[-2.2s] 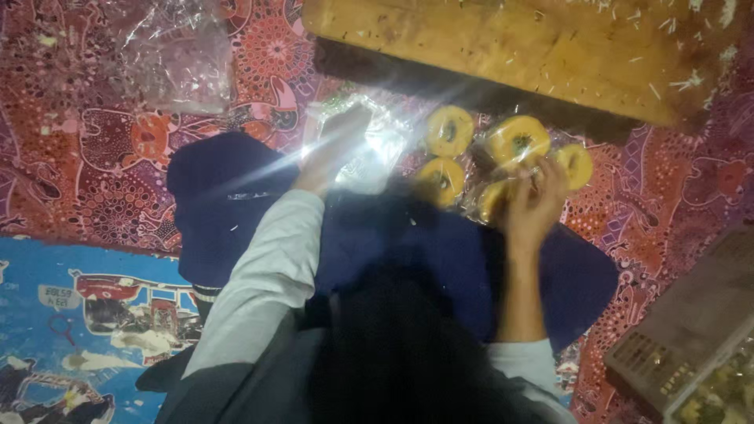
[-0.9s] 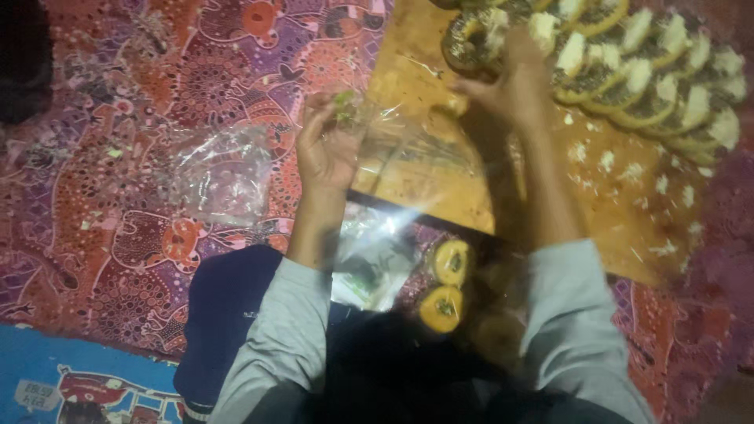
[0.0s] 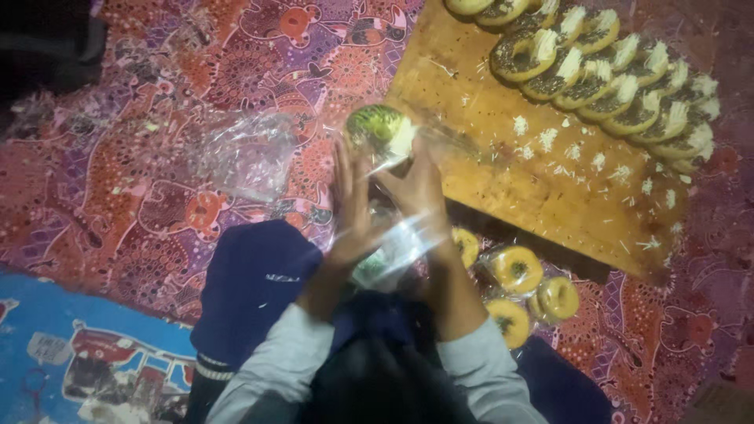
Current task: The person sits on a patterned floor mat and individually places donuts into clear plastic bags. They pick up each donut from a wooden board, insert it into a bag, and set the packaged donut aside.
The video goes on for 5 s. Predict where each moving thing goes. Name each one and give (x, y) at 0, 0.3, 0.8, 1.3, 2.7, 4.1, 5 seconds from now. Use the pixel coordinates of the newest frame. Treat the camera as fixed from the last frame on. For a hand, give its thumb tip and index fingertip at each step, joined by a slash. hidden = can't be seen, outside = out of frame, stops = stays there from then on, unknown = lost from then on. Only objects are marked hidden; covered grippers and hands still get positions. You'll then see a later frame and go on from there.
sprinkle and cheese donut: (383, 135) (313, 218) (279, 311) (302, 295) (573, 294) hidden hidden
sprinkle and cheese donut: (522, 55) hidden hidden hidden hidden (522, 44) (469, 98)
clear plastic bag with green print: (377, 132) (313, 218) (278, 309) (302, 296) (571, 296) hidden hidden
clear plastic bag with green print: hidden hidden hidden hidden (381, 236) (377, 134) (358, 119)
left hand: (403, 202)/(354, 142) (327, 250)/(327, 238) (251, 302)/(259, 290) (262, 323)/(269, 304) (392, 230)/(393, 222) (347, 115)/(356, 107) (304, 107)/(341, 98)
right hand: (370, 162)/(393, 131) (337, 240)/(330, 214) (262, 324)/(255, 314) (315, 336)/(313, 282) (614, 300)/(642, 306) (492, 87)/(554, 20) (477, 107)/(490, 74)

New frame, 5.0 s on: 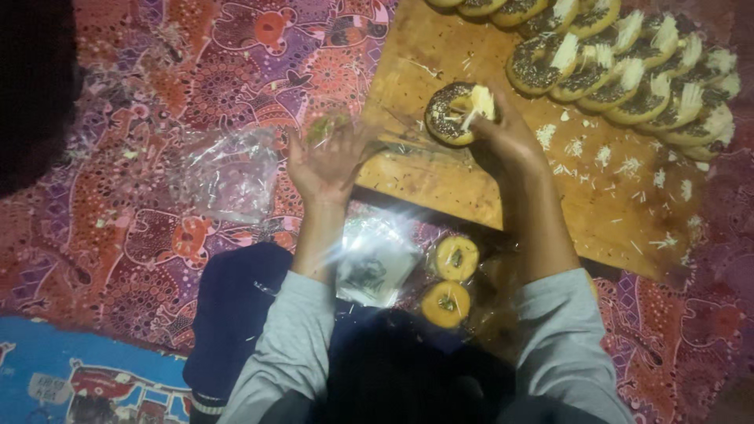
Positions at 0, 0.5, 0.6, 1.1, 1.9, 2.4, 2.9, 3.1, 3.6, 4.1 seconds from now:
sprinkle and cheese donut: (457, 114) (463, 119) (457, 116) (384, 182) (271, 365) (278, 354) (278, 353) (273, 356) (281, 353) hidden
clear plastic bag with green print: (344, 138) (344, 141) (345, 141) (372, 169) (274, 356) (280, 348) (276, 348) (272, 352) (279, 347) hidden
left hand: (287, 131)/(325, 117) (287, 138)/(322, 126) (290, 138)/(322, 128) (355, 176)/(369, 148) (231, 332)/(247, 326) (238, 331)/(250, 324) (240, 333)/(256, 326) (242, 335)/(255, 328) (252, 321)/(261, 314) (257, 322)/(263, 320)
right hand: (467, 117)/(477, 80) (476, 143)/(503, 76) (454, 148)/(476, 89) (370, 199)/(402, 154) (546, 144)/(550, 134) (491, 140)/(489, 134) (312, 330)/(294, 327) (278, 355)/(256, 345) (294, 346)/(266, 343) (263, 353)/(232, 340)

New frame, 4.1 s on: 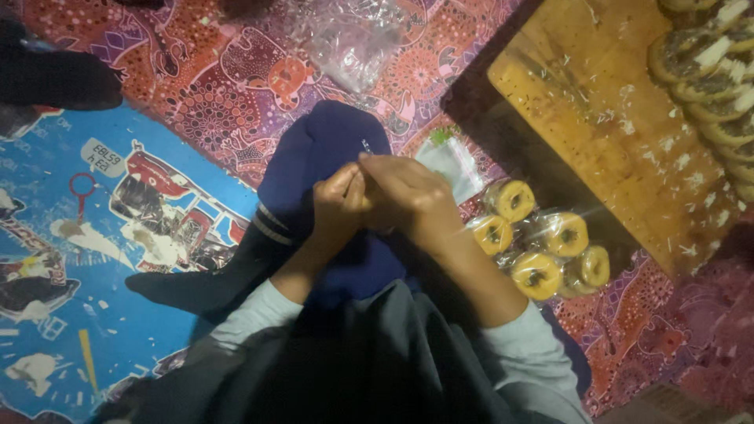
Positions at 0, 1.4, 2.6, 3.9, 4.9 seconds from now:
sprinkle and cheese donut: hidden (395, 195) (575, 287) (673, 275) (673, 275)
clear plastic bag with green print: hidden (396, 190) (576, 288) (672, 276) (672, 276)
clear plastic bag with green print: hidden hidden hidden (495, 152) (541, 174)
left hand: (363, 175)/(367, 176) (362, 155)/(384, 157) (483, 162)/(488, 156) (483, 144)/(486, 135) (523, 130)/(532, 113)
right hand: (387, 196)/(376, 166) (429, 176)/(404, 166) (598, 292)/(604, 301) (539, 163)/(562, 145) (589, 177)/(615, 154)

